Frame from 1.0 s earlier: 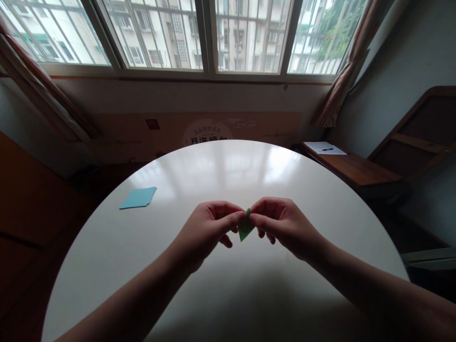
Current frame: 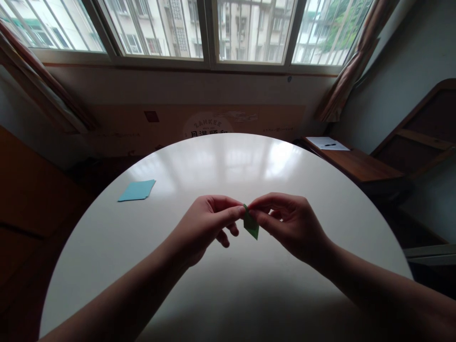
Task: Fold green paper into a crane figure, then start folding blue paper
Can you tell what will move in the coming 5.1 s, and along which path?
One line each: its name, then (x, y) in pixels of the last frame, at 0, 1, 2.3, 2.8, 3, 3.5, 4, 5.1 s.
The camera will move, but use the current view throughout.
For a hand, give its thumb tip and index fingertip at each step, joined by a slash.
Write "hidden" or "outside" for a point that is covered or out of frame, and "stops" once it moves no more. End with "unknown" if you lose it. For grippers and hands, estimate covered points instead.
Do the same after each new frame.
folded green origami paper: (251, 224) (248, 222) (252, 194) (248, 194) (249, 194) (239, 195) (241, 187) (236, 187)
left hand: (250, 212)/(249, 214) (243, 210)/(246, 216) (244, 198)/(243, 203) (255, 214)/(251, 223) (237, 201)/(237, 206) (222, 185)/(225, 194) (228, 190)/(228, 184) (232, 193)/(235, 191)
right hand: (251, 215)/(246, 214) (244, 219)/(242, 214) (245, 204)/(243, 202) (247, 204)/(247, 208) (246, 200)/(250, 207) (237, 201)/(240, 205) (235, 192)/(237, 196) (237, 193)/(231, 201)

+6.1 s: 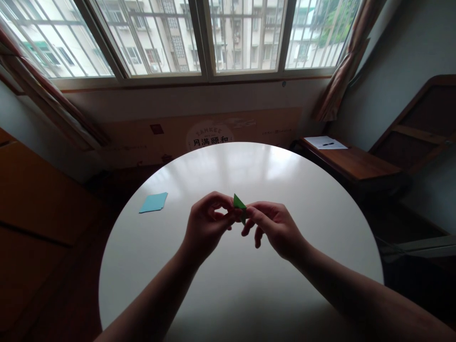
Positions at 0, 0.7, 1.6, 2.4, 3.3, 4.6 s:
left hand: (245, 214)/(234, 211) (243, 211)/(237, 203) (242, 211)/(240, 212) (240, 212)/(237, 219) (242, 211)/(242, 217) (244, 210)/(243, 214)
right hand: (245, 211)/(236, 216) (249, 202)/(240, 211) (242, 209)/(239, 211) (240, 215)/(241, 219) stops

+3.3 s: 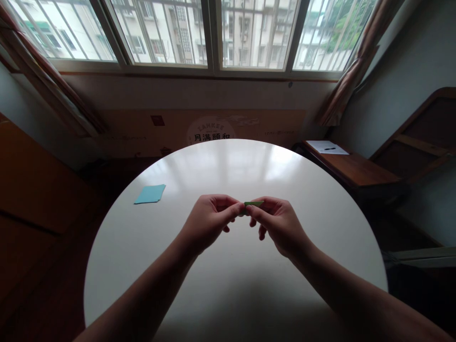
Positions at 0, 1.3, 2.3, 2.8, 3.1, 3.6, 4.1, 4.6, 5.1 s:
folded green origami paper: (252, 205) (248, 203) (244, 207) (244, 208) (243, 208) (243, 209) (241, 207) (244, 209) (239, 210)
left hand: (247, 207)/(246, 214) (248, 206)/(246, 210) (241, 211)/(241, 215) (246, 210)/(243, 216) (246, 211)/(243, 216) (247, 211)/(244, 216) (244, 210)/(240, 214) (241, 212)/(240, 217) (239, 209)/(236, 215)

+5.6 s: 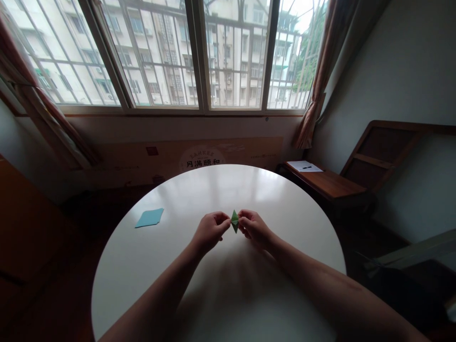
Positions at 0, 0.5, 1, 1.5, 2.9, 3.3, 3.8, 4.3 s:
folded green origami paper: (235, 221) (236, 219) (231, 217) (230, 216) (229, 214) stops
left hand: (232, 222)/(232, 226) (233, 222)/(234, 218) (230, 216)/(230, 216) (228, 216)/(228, 217) (227, 220)/(230, 217) (228, 219)/(234, 218) (229, 220)/(232, 218) (227, 217)/(229, 216)
right hand: (239, 223)/(238, 224) (240, 221)/(240, 221) (232, 219)/(232, 221) (232, 219)/(231, 221) (231, 217)/(228, 217) (230, 219)/(226, 216) (230, 221)/(226, 217) (231, 217)/(226, 214)

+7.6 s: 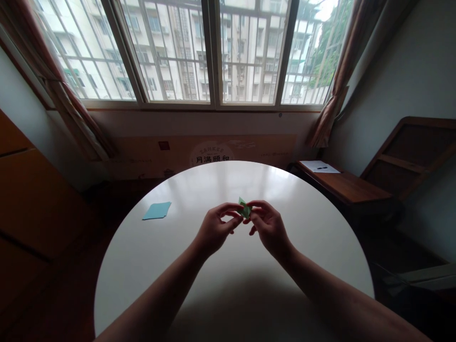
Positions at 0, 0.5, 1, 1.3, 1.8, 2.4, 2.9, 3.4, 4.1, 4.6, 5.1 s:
folded green origami paper: (244, 209) (245, 210) (242, 211) (240, 212) (237, 210) (240, 210) (239, 209) (239, 212) (243, 214) (244, 218) (241, 214)
left hand: (244, 218)/(245, 210) (244, 218)/(245, 210) (243, 220)/(244, 209) (238, 218)/(243, 209) (238, 210)/(236, 207) (242, 215)/(239, 211) (241, 214)/(233, 209) (235, 212)/(234, 206) (237, 215)/(237, 214) (243, 216)/(239, 213) (242, 211)/(238, 212)
right hand: (249, 214)/(247, 207) (245, 216)/(246, 210) (245, 216)/(246, 213) (241, 220)/(242, 216) (246, 214)/(243, 204) (242, 219)/(239, 209) (241, 219)/(238, 211) (242, 218)/(238, 214) (244, 214)/(237, 216) (244, 215)/(238, 219) (246, 210)/(242, 214)

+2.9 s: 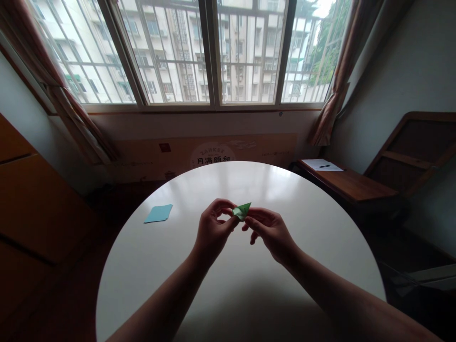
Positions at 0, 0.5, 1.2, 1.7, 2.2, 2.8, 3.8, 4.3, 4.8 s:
folded green origami paper: (242, 211) (242, 214) (246, 216) (247, 220) (245, 216) (243, 216) (245, 212) (244, 216) (245, 217)
left hand: (244, 216)/(235, 211) (238, 214)/(236, 208) (240, 217)/(241, 216) (247, 218)/(242, 214) (245, 212)/(241, 214) (245, 214)/(243, 208) (246, 214)/(245, 216) (248, 219)/(246, 211) (241, 218)/(247, 210)
right hand: (244, 221)/(241, 212) (245, 220)/(241, 215) (247, 216)/(240, 218) (247, 217)/(241, 220) (250, 211)/(245, 216) (246, 220)/(247, 217) (242, 222)/(247, 207) (243, 224)/(246, 205) (245, 227)/(251, 219)

